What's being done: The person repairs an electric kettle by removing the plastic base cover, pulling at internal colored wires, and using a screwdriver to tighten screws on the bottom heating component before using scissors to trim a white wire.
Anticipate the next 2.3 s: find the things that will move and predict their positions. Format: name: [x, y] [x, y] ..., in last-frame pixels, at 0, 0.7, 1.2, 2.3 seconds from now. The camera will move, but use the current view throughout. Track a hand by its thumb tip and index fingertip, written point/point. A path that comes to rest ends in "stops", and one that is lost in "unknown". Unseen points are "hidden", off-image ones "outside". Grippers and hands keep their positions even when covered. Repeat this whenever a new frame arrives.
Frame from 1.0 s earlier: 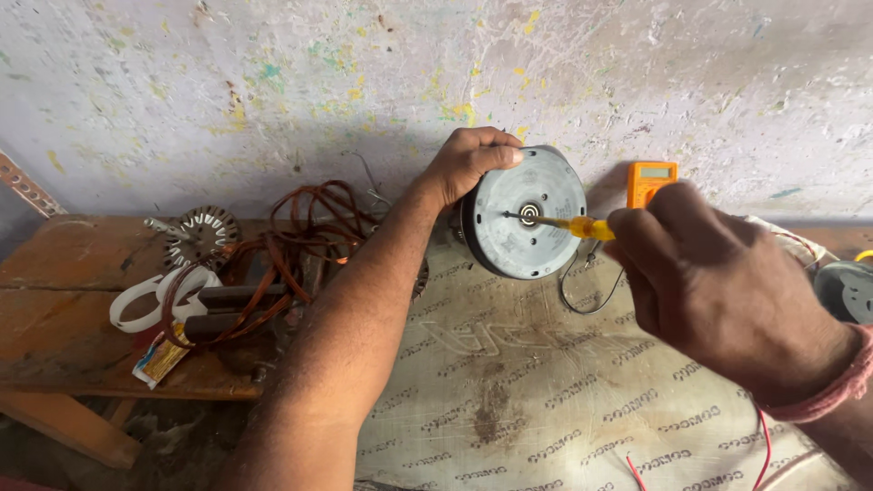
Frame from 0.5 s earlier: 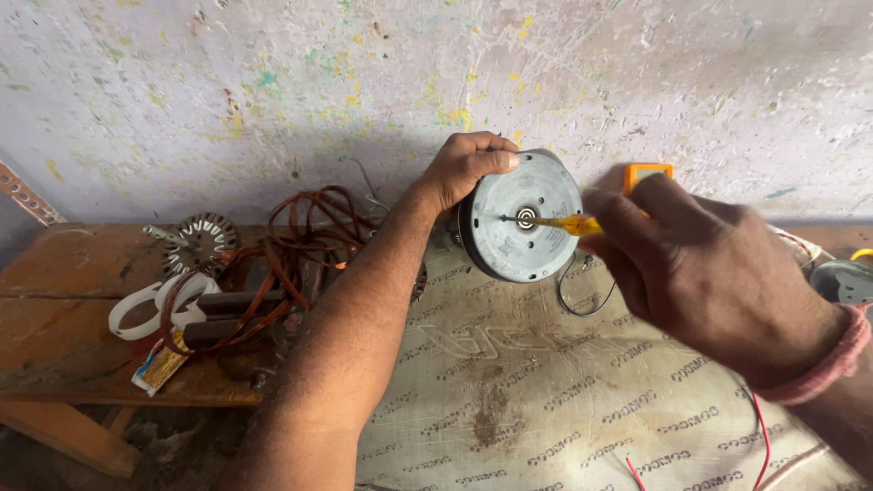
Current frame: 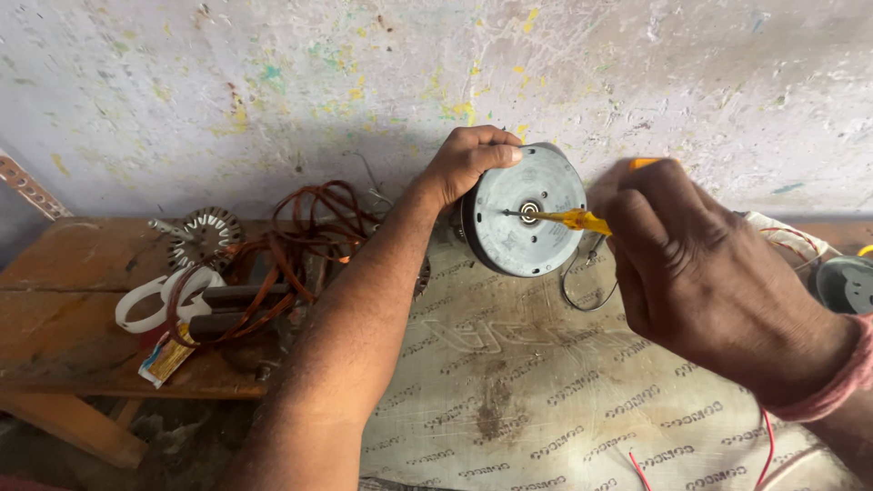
round grey metal motor-like housing: [525, 211] [526, 212] [529, 218] [530, 267]
yellow-handled screwdriver: [574, 218] [576, 230] [814, 186] [718, 279]
left hand: [512, 156]/[517, 149] [518, 161]/[518, 151] [526, 167]/[526, 156] [599, 209]/[550, 155]
right hand: [626, 239]/[609, 209] [586, 251]/[618, 243] [814, 210]/[796, 211] [538, 319]/[578, 264]

